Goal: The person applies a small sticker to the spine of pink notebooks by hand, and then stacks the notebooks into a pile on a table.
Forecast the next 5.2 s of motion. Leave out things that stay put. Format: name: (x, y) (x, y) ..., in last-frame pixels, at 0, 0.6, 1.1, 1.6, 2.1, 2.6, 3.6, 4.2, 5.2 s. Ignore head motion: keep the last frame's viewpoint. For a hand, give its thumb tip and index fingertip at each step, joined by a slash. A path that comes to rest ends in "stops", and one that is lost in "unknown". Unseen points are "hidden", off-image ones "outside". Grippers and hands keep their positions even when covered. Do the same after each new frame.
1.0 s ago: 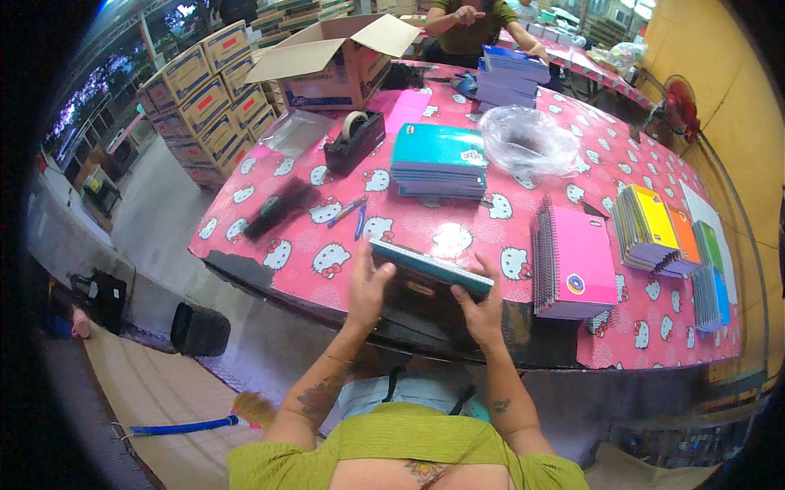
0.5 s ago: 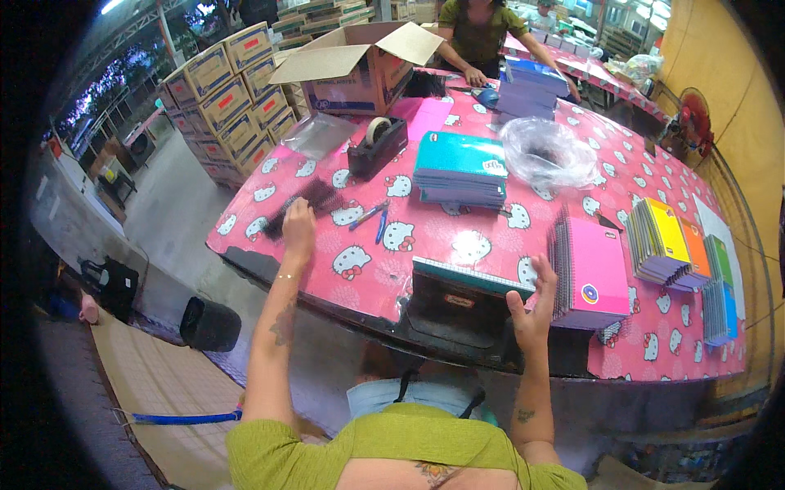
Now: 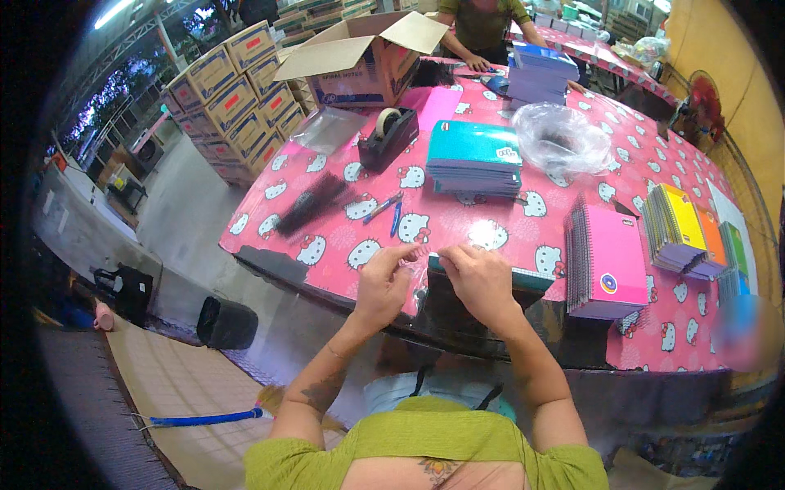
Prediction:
teal notebook: (486, 292) (486, 293) (487, 291) (484, 283) (479, 284) (484, 280) (469, 282) (454, 276) (461, 270)
thin spiral binding coil: (405, 260) (408, 256) (396, 252) (385, 248) (393, 243) (431, 248) (457, 256) (462, 259) (464, 260)
left hand: (412, 262)/(415, 245) (425, 259)/(426, 243) (438, 267)/(434, 250) (459, 306)/(434, 260) (463, 298)/(449, 250) (481, 320)/(469, 267) (490, 293)/(477, 238) (504, 334)/(504, 279) (489, 280)/(495, 265)
right hand: (443, 261)/(447, 256) (444, 264)/(447, 259) (462, 264)/(462, 253) (471, 264)/(468, 254) (490, 274)/(483, 257) (488, 276)/(489, 262) (494, 285)/(495, 276) (490, 289)/(488, 273) (519, 274)/(521, 270)

